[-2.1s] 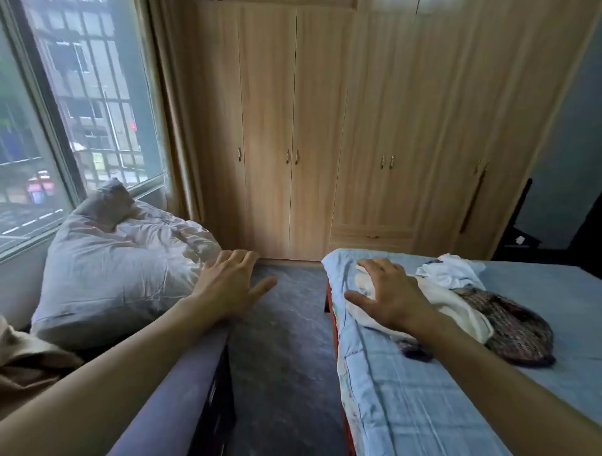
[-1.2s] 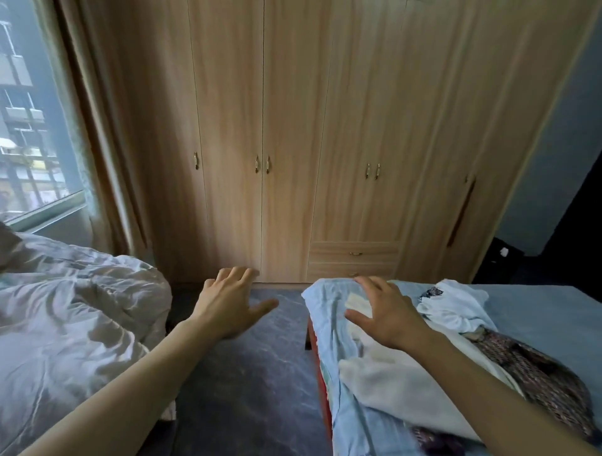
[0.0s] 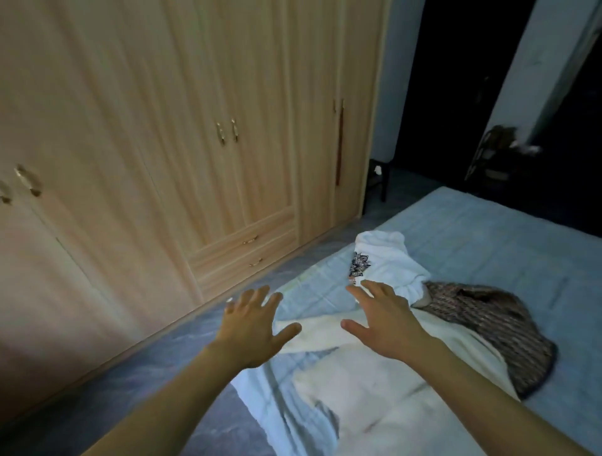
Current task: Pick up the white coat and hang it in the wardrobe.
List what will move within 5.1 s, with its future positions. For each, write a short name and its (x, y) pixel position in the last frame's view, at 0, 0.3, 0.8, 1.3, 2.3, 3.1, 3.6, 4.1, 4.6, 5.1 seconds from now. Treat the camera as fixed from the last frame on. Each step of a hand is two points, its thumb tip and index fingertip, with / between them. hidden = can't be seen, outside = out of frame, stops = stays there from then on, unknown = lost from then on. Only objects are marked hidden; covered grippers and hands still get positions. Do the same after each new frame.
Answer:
white coat on purple hanger: (395, 386) (395, 386) (395, 386) (395, 386) (432, 391) (431, 387) (449, 328) (451, 263) (403, 274) (249, 265)
left hand: (299, 324)/(282, 291) (329, 293)/(327, 271) (399, 307)/(402, 290) (434, 303)/(429, 287) (455, 325)/(456, 320) (442, 323)/(448, 318) (449, 264)/(459, 257) (445, 206)/(451, 194) (373, 201)/(380, 188) (191, 198)/(189, 179)
right hand: (342, 318)/(348, 283) (368, 302)/(386, 278) (445, 341)/(475, 325) (490, 342)/(516, 335) (499, 371)/(513, 368) (504, 368)/(514, 368) (531, 316)/(539, 306) (574, 260)/(579, 239) (525, 262)/(528, 228) (302, 201)/(304, 177)

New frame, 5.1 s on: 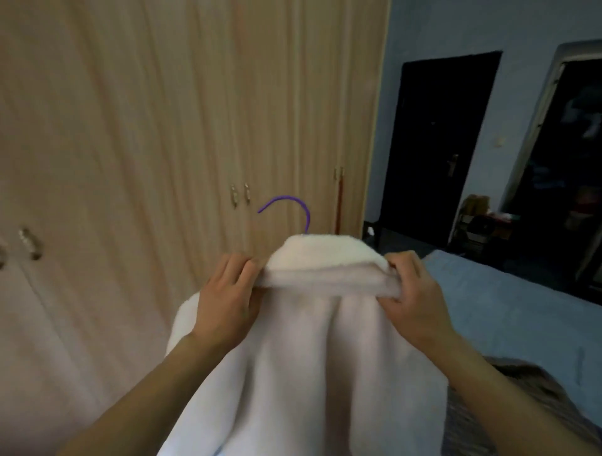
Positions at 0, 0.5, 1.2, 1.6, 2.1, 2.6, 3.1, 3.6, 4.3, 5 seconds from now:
white coat on purple hanger: (315, 357) (98, 330) (69, 293) (48, 289) (17, 274) (8, 283) (13, 284) (12, 287) outside (22, 280)
left hand: (256, 282)/(259, 263) (42, 272)/(52, 255) outside outside outside outside outside outside outside outside
right hand: (380, 287)/(384, 263) (177, 262)/(172, 253) (139, 237)/(140, 230) (124, 222)/(120, 224) (67, 209)/(66, 206) (55, 215)/(55, 216) (50, 219)/(44, 219) (30, 228)/(29, 220) (25, 220)/(22, 214) (61, 242)/(51, 228)

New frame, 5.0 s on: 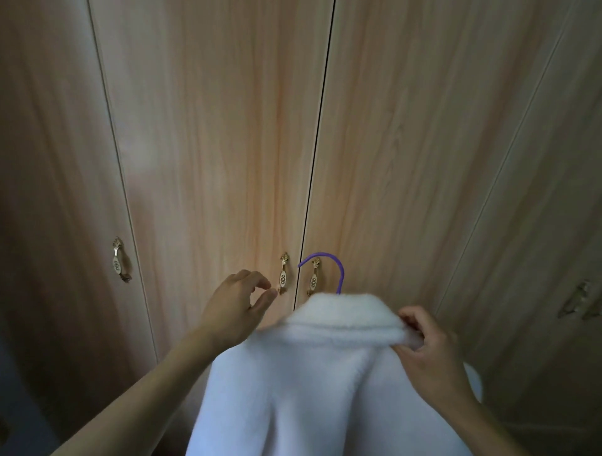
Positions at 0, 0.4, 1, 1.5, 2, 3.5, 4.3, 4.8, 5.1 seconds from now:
white coat on purple hanger: (329, 386) (356, 350) (347, 345) (327, 400) outside outside outside (247, 425) (252, 368)
wooden wardrobe door, left-hinged: (216, 183) (217, 185) (222, 205) (216, 210) (186, 212) (5, 207) (18, 195) stops
left hand: (274, 289)/(269, 290) (295, 282)/(287, 263) (298, 270)/(286, 263) (284, 300)/(263, 300) (250, 339)/(214, 319) outside outside/(110, 431) (198, 361)/(203, 337) (210, 329)/(213, 304)
right hand: (387, 343)/(394, 327) (394, 332)/(396, 307) (374, 311)/(379, 293) (371, 359)/(372, 336) (365, 401)/(370, 389) outside outside (297, 381)/(292, 315) (307, 251)/(305, 233)

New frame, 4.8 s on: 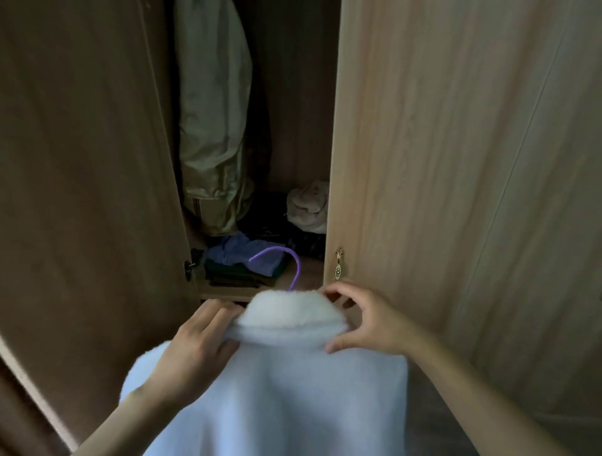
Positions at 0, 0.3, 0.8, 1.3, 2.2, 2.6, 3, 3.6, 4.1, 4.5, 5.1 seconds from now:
white coat on purple hanger: (282, 386) (284, 341) (269, 292) (274, 296) (353, 389) outside outside outside (437, 371) (373, 237) (347, 132)
wooden wardrobe door, right-hinged: (414, 202) (414, 202) (412, 150) (417, 157) (484, 191) outside outside outside stops
left hand: (239, 334)/(242, 314) (247, 308)/(248, 288) (234, 269)/(241, 252) (246, 267)/(249, 251) (320, 323)/(327, 303) (400, 396)/(402, 367) (449, 384)/(459, 355) (436, 345)/(450, 323) (388, 273)/(396, 249) (327, 159)/(328, 126) (303, 58)/(304, 30)
right hand: (323, 349)/(316, 295) (328, 239)/(325, 224) (316, 230)/(317, 203) (332, 244)/(334, 226) (428, 296)/(420, 284) (558, 379)/(553, 323) outside outside (545, 327)/(552, 302) (473, 169)/(486, 145) (423, 58)/(434, 27)

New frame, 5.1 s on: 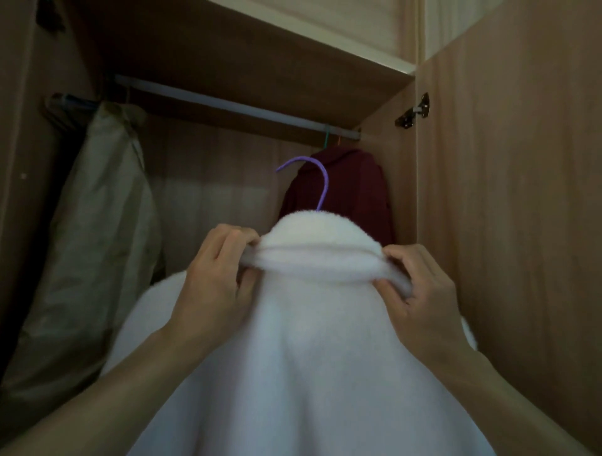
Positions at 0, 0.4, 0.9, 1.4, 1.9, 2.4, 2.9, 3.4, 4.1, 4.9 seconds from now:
white coat on purple hanger: (310, 353) (346, 272) (329, 245) (298, 222) (308, 191) (317, 198) (310, 223) (344, 228) (329, 245) (329, 245)
left hand: (248, 263)/(253, 240) (289, 208)/(289, 192) (281, 197)/(286, 187) (269, 170)/(269, 163) (283, 146)/(285, 140) (296, 159)/(299, 153) (305, 186)/(290, 170) (341, 195)/(330, 183) (327, 274)/(322, 258) (309, 277)/(312, 267)
right hand: (375, 275)/(381, 252) (381, 221)/(386, 203) (355, 204)/(352, 188) (325, 166)/(321, 155) (334, 143)/(330, 136) (334, 156)/(331, 149) (311, 197)/(312, 172) (340, 203)/(341, 178) (341, 271)/(349, 247) (326, 280)/(335, 265)

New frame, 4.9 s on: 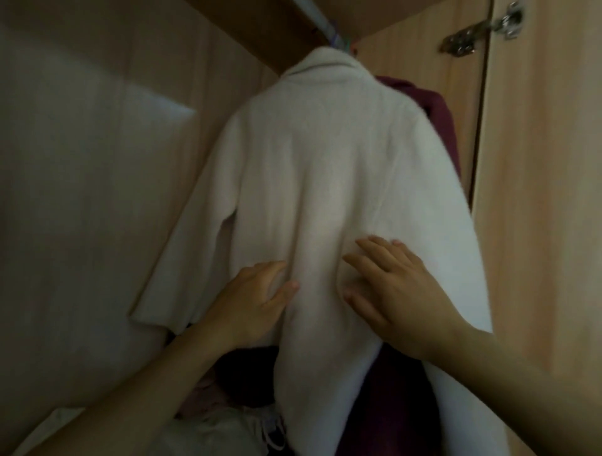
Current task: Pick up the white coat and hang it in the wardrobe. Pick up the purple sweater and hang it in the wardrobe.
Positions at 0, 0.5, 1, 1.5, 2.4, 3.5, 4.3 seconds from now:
left hand: (296, 281)/(288, 260) (565, 396)/(459, 311) outside unknown
right hand: (348, 293)/(347, 261) outside/(576, 339) outside unknown

